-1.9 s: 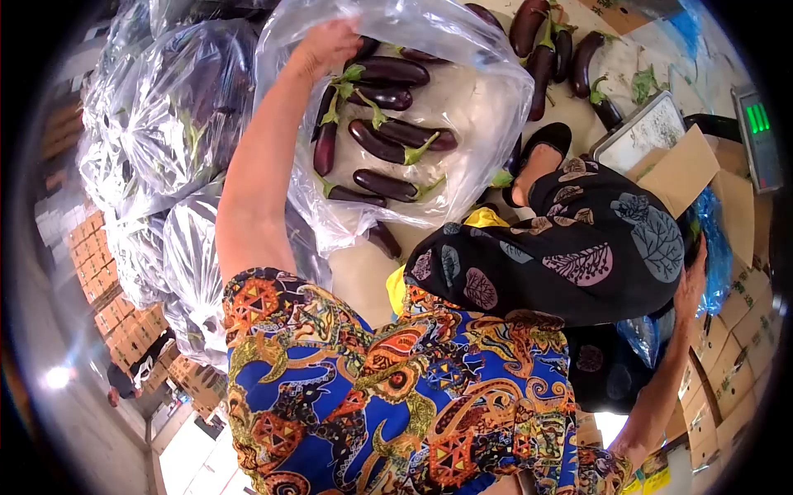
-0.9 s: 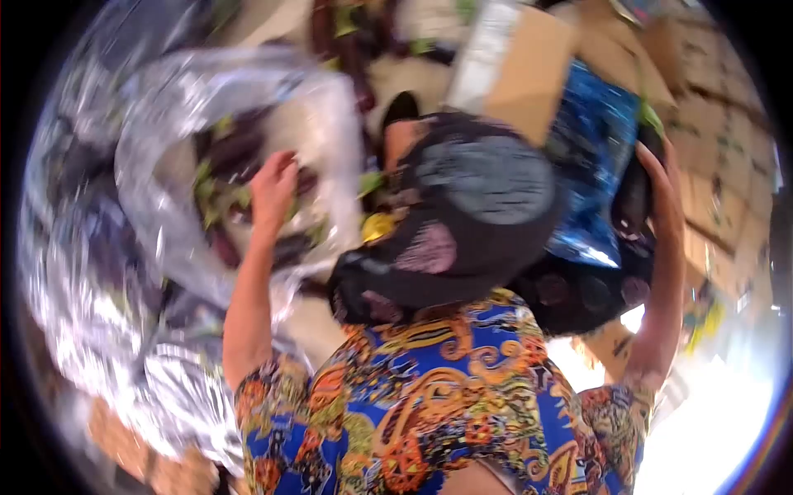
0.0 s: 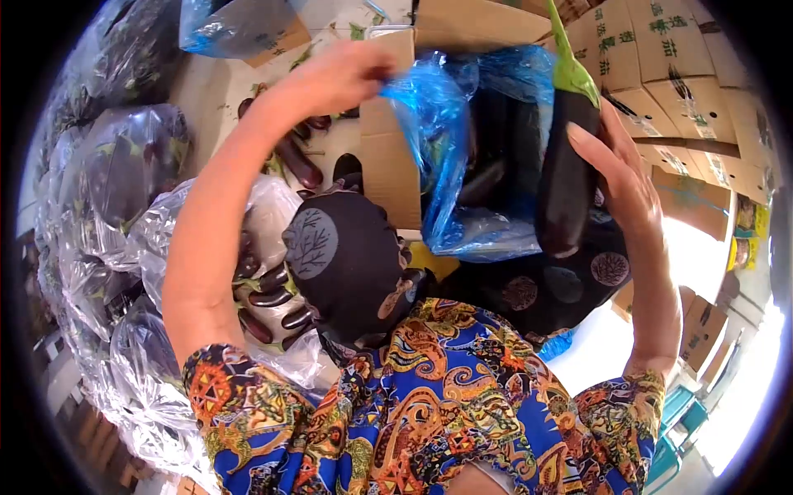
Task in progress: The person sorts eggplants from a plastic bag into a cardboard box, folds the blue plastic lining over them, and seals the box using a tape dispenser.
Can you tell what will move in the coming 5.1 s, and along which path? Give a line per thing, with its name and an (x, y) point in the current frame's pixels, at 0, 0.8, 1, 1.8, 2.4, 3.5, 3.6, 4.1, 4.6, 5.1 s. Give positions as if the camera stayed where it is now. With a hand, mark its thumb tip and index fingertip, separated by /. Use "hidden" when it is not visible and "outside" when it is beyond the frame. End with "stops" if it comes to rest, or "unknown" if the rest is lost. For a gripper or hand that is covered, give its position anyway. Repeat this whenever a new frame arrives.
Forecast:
long dark eggplant with green stem: (567, 168) (516, 82) (592, 188) (470, 140) hidden hidden hidden hidden hidden hidden
dark purple eggplant with curved stem: (360, 107) (360, 107) (360, 107) (360, 107) (360, 107) (508, 166) (500, 154) (602, 167) (575, 211) (530, 138)
blue plastic box lining: (481, 155) (491, 161) (491, 157) (466, 169) (463, 152) (523, 166) (544, 150) (510, 164) (492, 140) (480, 139)
left hand: (372, 85)/(381, 78) (426, 118)/(430, 92) (394, 93)/(403, 82) (342, 165)/(352, 135) (330, 116)/(308, 106) (573, 75)/(576, 78) (562, 64)/(559, 69) (561, 81)/(539, 52) (417, 62)/(420, 70) (355, 41)/(356, 45)
right hand: (580, 125)/(570, 96) (529, 15)/(504, 20) (574, 127)/(559, 117) (453, 138)/(486, 94) (405, 100)/(382, 68) outside outside (605, 141)/(608, 104) (589, 134)/(551, 150) (528, 63)/(514, 86)

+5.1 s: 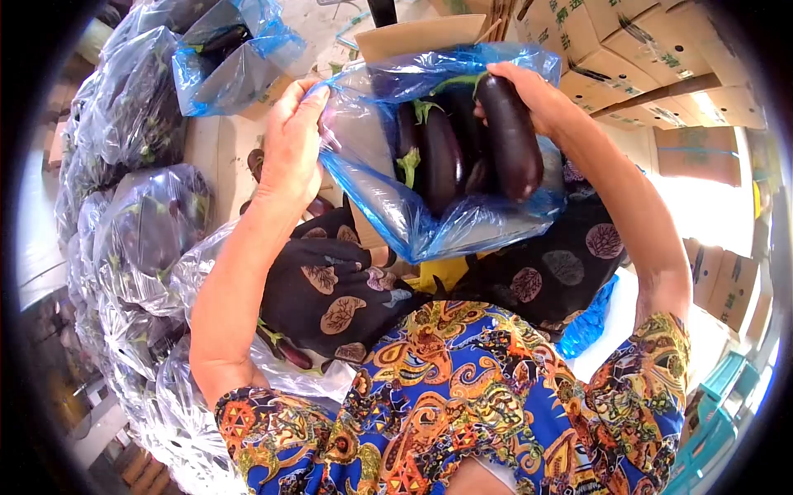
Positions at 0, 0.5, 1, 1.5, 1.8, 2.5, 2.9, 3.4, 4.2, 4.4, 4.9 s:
dark purple eggplant with curved stem: (509, 136) (481, 157) (490, 150) hidden hidden hidden hidden hidden hidden hidden hidden
blue plastic box lining: (440, 148) (428, 151) (466, 159) (487, 161) (472, 161) (456, 145) (431, 143) (441, 147) stops
left hand: (322, 89)/(325, 92) (322, 95)/(326, 97) (381, 241)/(397, 227) (430, 200)/(456, 115) (481, 162)/(509, 142) (437, 118)/(428, 107) (413, 102)/(401, 109) (401, 124)/(394, 108) (408, 208)/(403, 202) (408, 159)/(412, 149) (395, 52)/(407, 25)
right hand: (489, 65)/(483, 90) (449, 112)/(456, 104) (499, 87)/(497, 72) (509, 185)/(502, 167) (532, 196)/(532, 183) (484, 90)/(474, 109) (474, 159)/(461, 139) (415, 127)/(414, 123) (416, 88)/(418, 89) (432, 129)/(428, 111) (401, 124)/(402, 105)

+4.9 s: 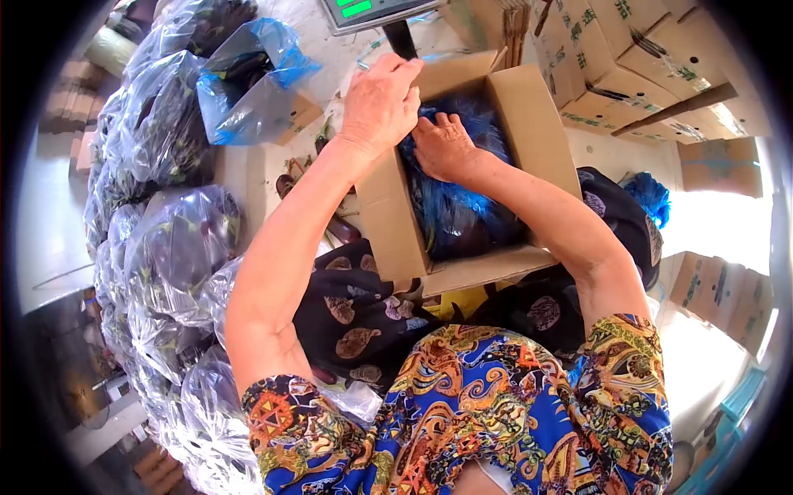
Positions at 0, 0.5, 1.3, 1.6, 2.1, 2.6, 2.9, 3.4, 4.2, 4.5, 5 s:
cardboard box with green print: (461, 173) (460, 183) (458, 175) (431, 185) (435, 180) (435, 160) (432, 156) (437, 153) (450, 175) (461, 172) (455, 159)
yellow tape dispenser: hidden hidden hidden hidden hidden hidden hidden hidden hidden (605, 205) (599, 223)
left hand: (411, 90)/(421, 61) (433, 162)/(438, 129) (456, 214)/(451, 142) (449, 209)/(449, 144) (401, 132)/(389, 90) (411, 113)/(397, 94) (443, 127)/(424, 82) (436, 111)/(415, 80) (442, 129)/(435, 96) (462, 133)/(450, 95) (445, 123)/(439, 85)
right hand: (422, 154)/(423, 135) (502, 287)/(470, 218) (528, 171)/(545, 135) (478, 268)/(495, 170) (498, 255)/(471, 195) (466, 237)/(449, 167) (452, 238)/(444, 169) (485, 222)/(445, 173) (463, 197)/(442, 123) (564, 133)/(577, 102) (607, 229)/(614, 215)

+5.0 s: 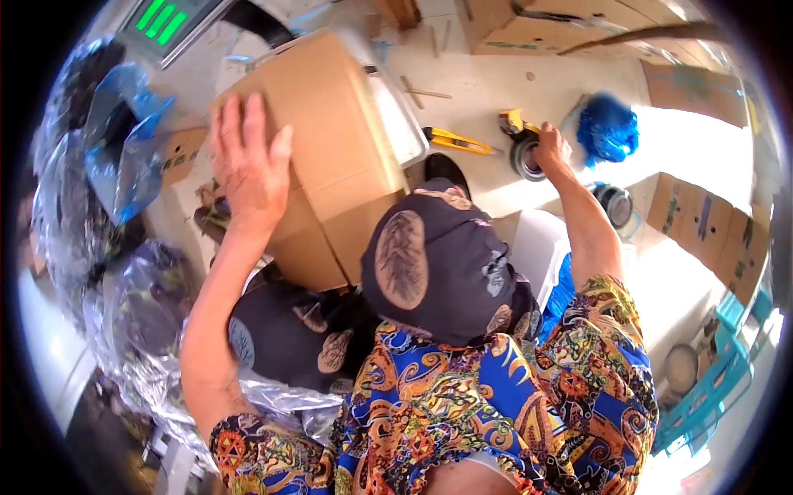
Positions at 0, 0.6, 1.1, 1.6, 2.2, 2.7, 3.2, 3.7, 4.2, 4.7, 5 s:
cardboard box with green print: (316, 161) (306, 170) (306, 170) (306, 170) (306, 170) (306, 170) (306, 170) (307, 171) (305, 174) (348, 156) (356, 141)
yellow tape dispenser: (525, 146) (490, 80) (297, 140) (247, 200) (230, 216) (243, 203) (252, 199) (247, 209) (410, 139) (396, 138) (326, 149)
left hand: (286, 132)/(261, 96) (356, 178)/(303, 83) (195, 190)/(234, 90) (229, 156)/(260, 156) (193, 213)/(207, 215) (260, 170)/(265, 177) (241, 158)/(241, 149) (293, 79)/(293, 55) (282, 79)/(280, 61) (288, 180)/(304, 171) (290, 154)/(312, 145)
right hand: (538, 148)/(544, 132) (524, 107)/(521, 53) (375, 170)/(385, 64) (342, 185)/(323, 101) (315, 193)/(293, 145) (312, 185)/(288, 146) (322, 189)/(280, 150) (328, 183)/(288, 158) (461, 147)/(436, 104) (425, 153)/(413, 116) (388, 155)/(375, 110)

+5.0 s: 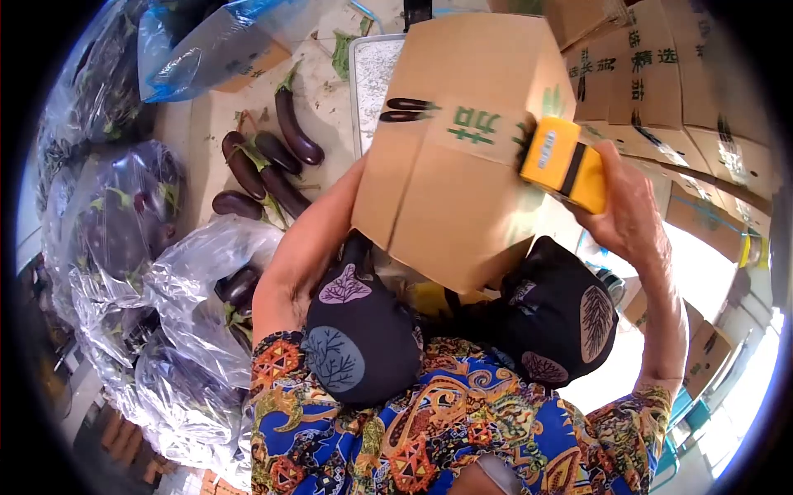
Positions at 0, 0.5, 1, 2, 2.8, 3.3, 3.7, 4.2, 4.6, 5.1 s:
cardboard box with green print: (458, 148) (413, 130) (412, 127) (439, 132) (384, 110) (375, 112) (371, 115) (414, 127) (482, 160) (401, 172)
yellow tape dispenser: (564, 166) (377, 98) (546, 168) (511, 125) (475, 114) (530, 173) (517, 184) (538, 172) (623, 142) (507, 148)
left hand: (398, 125)/(417, 129) (358, 82)/(359, 68) (357, 70)/(350, 67) (365, 77)/(384, 85) (343, 42)/(334, 46) (341, 28)/(312, 63) (335, 26)/(309, 62) (376, 35)/(389, 32) (508, 162)/(540, 127) (332, 194)/(353, 193)
right hand: (576, 195)/(592, 158) (428, 115)/(437, 75) (551, 196)/(574, 163) (560, 159)/(566, 127) (503, 149)/(527, 106) (527, 195)/(547, 170) (528, 207)/(541, 182) (542, 173)/(549, 156) (646, 135)/(626, 121) (514, 129)/(503, 123)

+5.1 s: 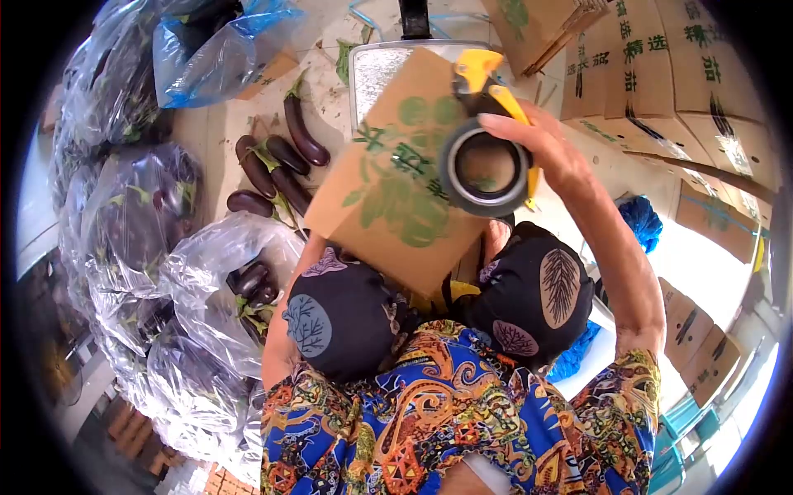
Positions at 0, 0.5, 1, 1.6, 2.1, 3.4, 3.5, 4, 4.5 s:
cardboard box with green print: (409, 173) (431, 140) (458, 131) (462, 132) (462, 132) (462, 132) (462, 132) (466, 145) (440, 157)
yellow tape dispenser: (489, 142) (601, 176) (563, 133) (489, 133) (465, 135) (431, 126) (430, 127) (441, 129) (428, 134)
left hand: (338, 193)/(359, 193) (322, 70)/(342, 70) (353, 75)/(369, 63) (401, 112)/(434, 119) (397, 122)/(413, 125) (371, 133)/(373, 138) (377, 134)/(377, 138) (375, 121)/(363, 110) (374, 85)/(369, 64)
right hand: (492, 122)/(488, 118) (632, 166)/(594, 135) (578, 114)/(562, 121) (481, 182)/(507, 108) (472, 180)/(487, 113) (453, 157)/(455, 106) (451, 159)/(452, 110) (453, 162)/(451, 106) (441, 160)/(455, 115)

